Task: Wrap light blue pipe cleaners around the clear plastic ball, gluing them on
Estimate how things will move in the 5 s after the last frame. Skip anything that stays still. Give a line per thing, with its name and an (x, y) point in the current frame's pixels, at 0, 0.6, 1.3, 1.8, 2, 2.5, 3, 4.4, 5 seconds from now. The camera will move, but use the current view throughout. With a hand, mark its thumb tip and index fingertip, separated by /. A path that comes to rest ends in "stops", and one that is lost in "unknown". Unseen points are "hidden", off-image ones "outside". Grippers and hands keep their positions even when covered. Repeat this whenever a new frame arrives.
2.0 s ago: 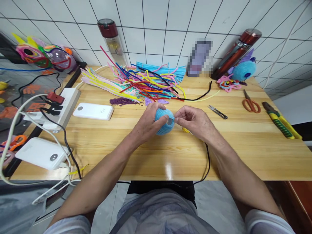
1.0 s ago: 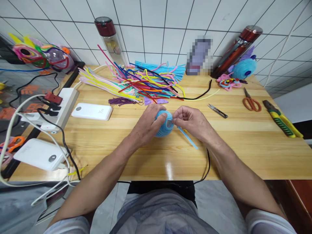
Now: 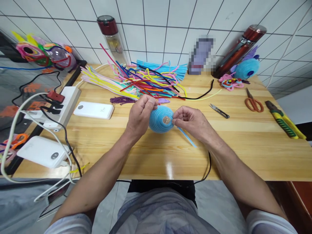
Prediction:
light blue pipe cleaner: (184, 134) (184, 133) (185, 134) (183, 133) (174, 119) (174, 120) (173, 121) (175, 100) (174, 104)
left hand: (153, 98)/(156, 106) (163, 106)/(163, 106) (167, 116)/(166, 114) (167, 118)/(170, 116) (164, 114)/(166, 113) (173, 126)/(168, 113) (167, 123)/(167, 115) (167, 115)/(163, 108) (167, 131)/(161, 109)
right hand: (171, 122)/(175, 120) (172, 121)/(174, 119) (170, 123)/(174, 120) (170, 122)/(173, 120) (173, 121)/(176, 119) (174, 122)/(174, 120) (169, 122)/(172, 121) (177, 131)/(172, 117) (167, 137)/(164, 119)

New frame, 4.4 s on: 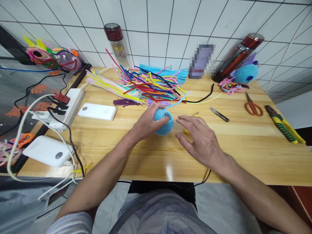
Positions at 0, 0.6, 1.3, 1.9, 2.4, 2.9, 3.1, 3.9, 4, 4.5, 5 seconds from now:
ball wrapped in light blue pipe cleaners: (164, 122) (160, 123) (157, 128) (158, 127) (159, 128) stops
light blue pipe cleaner: (176, 103) (176, 107) (173, 106) (173, 102) (172, 104) (174, 105) (173, 104) (170, 115) (172, 116) (175, 123) (175, 122)
left hand: (169, 117)/(165, 111) (168, 133)/(162, 112) (159, 131)/(156, 115) (160, 131)/(157, 116) (160, 131)/(157, 116) (161, 131)/(159, 116) (160, 131)/(159, 116) (162, 131)/(160, 117) stops
right hand: (178, 133)/(174, 120) (169, 139)/(166, 121) (165, 143)/(161, 126) (164, 143)/(162, 118) (172, 141)/(168, 124) (177, 123)/(177, 118) (186, 118)/(185, 115) (161, 118)/(161, 117) (162, 118)/(164, 120) (166, 120)/(169, 123) (165, 120)/(168, 123)

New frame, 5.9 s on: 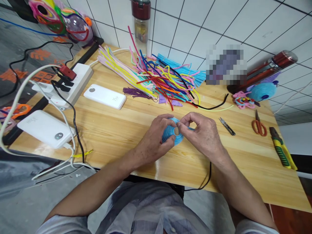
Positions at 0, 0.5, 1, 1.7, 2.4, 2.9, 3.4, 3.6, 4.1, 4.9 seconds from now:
ball wrapped in light blue pipe cleaners: (172, 131) (173, 132) (173, 132) (172, 132) (171, 134) (172, 133) (174, 137) (174, 138) (176, 140) (177, 142)
light blue pipe cleaner: (190, 128) (190, 128) (189, 132) (184, 132) (182, 133) (186, 133) (186, 134) (187, 136) (190, 138) (195, 142)
left hand: (171, 137)/(176, 129) (171, 137)/(176, 129) (172, 136)/(175, 129) (174, 136)/(175, 126) (171, 141)/(176, 130) (174, 140)/(174, 129) (173, 142)/(175, 133) (175, 145)/(175, 133) (172, 145)/(179, 134) (182, 155)/(179, 135)
right hand: (180, 123)/(183, 127) (179, 123)/(182, 127) (187, 132)/(179, 129) (183, 133)/(175, 129) (184, 133)/(176, 131) (188, 134)/(181, 133) (188, 134)/(179, 133) (188, 135)/(179, 133) (191, 136)/(182, 135) (192, 139)/(183, 137)

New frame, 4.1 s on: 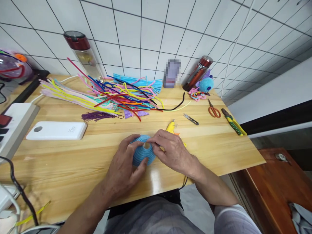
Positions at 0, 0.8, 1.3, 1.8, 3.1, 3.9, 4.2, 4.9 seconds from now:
light blue pipe cleaner: (154, 144) (159, 146) (160, 148) (158, 146) (156, 145) (159, 144) (161, 144) (161, 148)
left hand: (142, 156)/(143, 144) (154, 162)/(144, 144) (151, 161)/(144, 145) (153, 164)/(148, 145) (150, 158)/(144, 144) (149, 161)/(149, 148) (149, 159)/(146, 148) (150, 163)/(144, 149)

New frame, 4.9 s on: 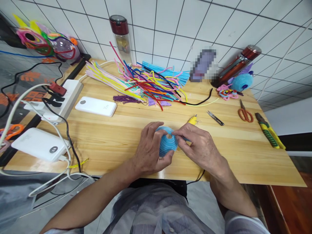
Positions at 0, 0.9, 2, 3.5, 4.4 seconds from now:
left hand: (171, 150)/(168, 135) (171, 145)/(169, 134) (169, 146)/(170, 135) (170, 146)/(168, 135) (169, 142)/(162, 127)

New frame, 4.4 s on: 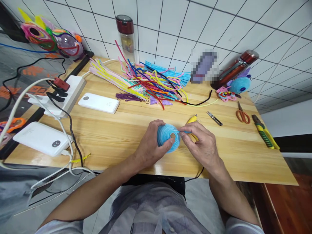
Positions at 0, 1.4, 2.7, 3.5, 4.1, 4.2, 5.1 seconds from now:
ball wrapped in light blue pipe cleaners: (168, 138) (159, 124) stops
light blue pipe cleaner: (185, 132) (173, 107) (181, 111) (182, 113) (182, 113) (182, 113) (175, 108)
yellow hot glue gun: (193, 128) (196, 128) (192, 138) (193, 138) (192, 139) (192, 139) (192, 126)
left hand: (172, 139)/(164, 124) (162, 123)/(152, 112) (166, 129)/(152, 111) (168, 130)/(154, 112) (168, 131)/(155, 112) (168, 131)/(155, 112) (164, 126)/(151, 112)
right hand: (183, 131)/(177, 133) (195, 133)/(197, 129) (195, 152)/(183, 140) stops

